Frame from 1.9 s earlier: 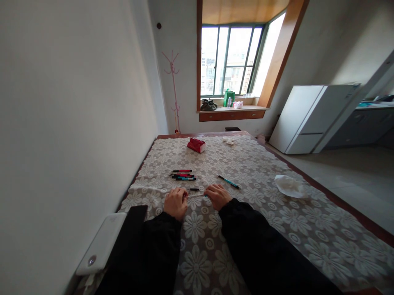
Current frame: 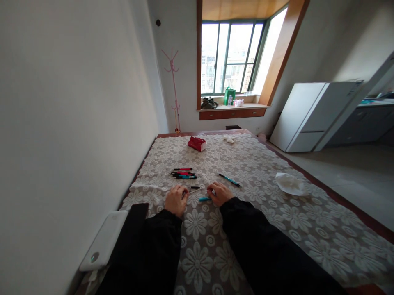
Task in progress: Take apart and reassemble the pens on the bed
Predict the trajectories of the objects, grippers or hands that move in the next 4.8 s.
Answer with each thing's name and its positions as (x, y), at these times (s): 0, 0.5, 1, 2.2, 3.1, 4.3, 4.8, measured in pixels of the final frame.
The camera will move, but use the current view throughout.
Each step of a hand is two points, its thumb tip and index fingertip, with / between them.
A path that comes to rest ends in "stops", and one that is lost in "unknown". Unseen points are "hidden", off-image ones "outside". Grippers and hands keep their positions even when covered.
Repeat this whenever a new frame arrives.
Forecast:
blue pen barrel: (205, 198) (205, 198) (205, 198) (205, 198) (205, 198) (211, 189) (208, 190)
left hand: (187, 193)/(188, 193) (186, 194)/(188, 194) (185, 194)/(186, 190) (188, 193)/(189, 192) (193, 193)/(195, 189) (195, 199)/(198, 195) (194, 197)/(196, 192)
right hand: (209, 191)/(207, 191) (199, 205)/(197, 190) (200, 201)/(198, 192) (204, 193)/(202, 190) (204, 200)/(202, 196) (212, 191)/(209, 190) (210, 188)/(208, 184)

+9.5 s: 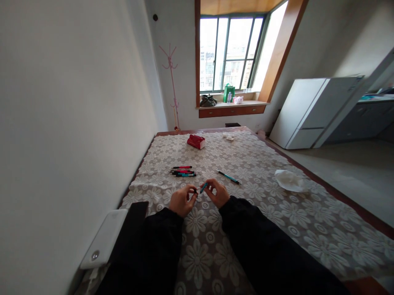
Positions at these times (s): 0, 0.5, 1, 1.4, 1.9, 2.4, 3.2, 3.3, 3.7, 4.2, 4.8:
blue pen barrel: (203, 188) (203, 187) (203, 189) (203, 189) (203, 189) (202, 190) (204, 188) (203, 190) (202, 198) (204, 202) (204, 202)
black pen grip tip: (194, 192) (195, 193) (194, 193) (194, 193) (194, 192) (195, 191) (195, 193) (193, 192) (190, 185) (195, 194) (199, 195)
left hand: (196, 196)/(196, 191) (196, 196)/(197, 191) (196, 197)/(197, 192) (195, 196)/(196, 192) (195, 195)/(195, 191) (195, 195)/(196, 190) (196, 197)/(198, 194) (195, 195)/(196, 191) (190, 189)/(192, 184) (196, 197)/(199, 193) (194, 193)/(198, 193)
right hand: (205, 189)/(206, 186) (205, 189)/(206, 186) (204, 191)/(204, 188) (205, 190)/(204, 187) (205, 190)/(204, 188) (203, 192)/(202, 188) (205, 189)/(203, 188) (205, 191)/(202, 190) (201, 201)/(198, 198) (209, 189)/(204, 184) (210, 188)/(208, 188)

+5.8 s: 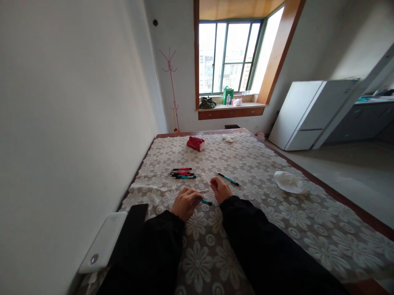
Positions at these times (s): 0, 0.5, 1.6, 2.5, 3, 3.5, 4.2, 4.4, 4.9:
blue pen barrel: (204, 202) (189, 185) (191, 189) (195, 191) (187, 185) (196, 193) (197, 194) (197, 193) (185, 185)
thin pen ink refill: (208, 185) (201, 189) (201, 190) (202, 191) (203, 191) (207, 182) (205, 189) (205, 189) (185, 176)
left hand: (200, 201)/(203, 200) (192, 187)/(190, 184) (193, 189)/(189, 187) (198, 193)/(195, 193) (189, 187)/(190, 185) (199, 196)/(201, 192) (200, 197)/(202, 194) (199, 198)/(201, 194) (185, 187)/(186, 183)
right hand: (212, 185)/(210, 184) (204, 190)/(205, 189) (205, 191)/(203, 191) (203, 191)/(204, 190) (207, 193)/(204, 191) (210, 182)/(209, 181) (206, 187)/(207, 189) (206, 187)/(209, 192) (198, 202)/(194, 196)

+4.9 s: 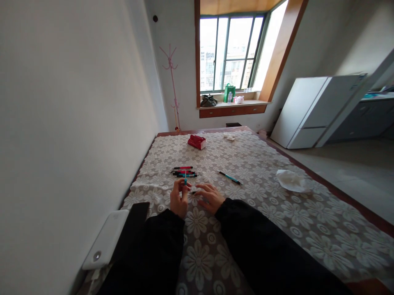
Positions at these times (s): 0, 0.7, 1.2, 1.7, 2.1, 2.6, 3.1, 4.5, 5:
blue pen barrel: (185, 184) (187, 193) (185, 188) (189, 190) (191, 190) (192, 194) stops
black pen grip tip: (194, 193) (206, 182) (207, 191) (210, 191) (210, 191) (218, 184) (217, 185) (215, 188) (220, 185)
left hand: (186, 186)/(187, 182) (193, 189)/(193, 190) (188, 192)/(187, 186) (195, 193)/(193, 189) (198, 194)/(195, 189) (197, 192)/(199, 193) stops
right hand: (199, 201)/(195, 195) (209, 192)/(201, 186) (208, 195)/(200, 192) (204, 192)/(201, 190) (202, 192)/(203, 192) (210, 182)/(210, 183) (209, 184)/(209, 184) (204, 190)/(204, 189) (218, 179)/(215, 182)

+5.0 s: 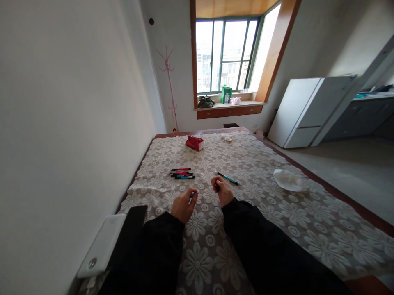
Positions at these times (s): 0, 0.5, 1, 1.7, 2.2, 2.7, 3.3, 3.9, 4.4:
black pen grip tip: (217, 187) (210, 183) (207, 185) (199, 190) (201, 194) stops
right hand: (216, 180)/(213, 184) (214, 179)/(212, 177) (211, 182)/(209, 179) (203, 190)/(203, 188) (202, 190)/(210, 196) (203, 189)/(206, 193) (202, 190)/(205, 195) (201, 194)/(201, 193) (200, 197)/(199, 193)

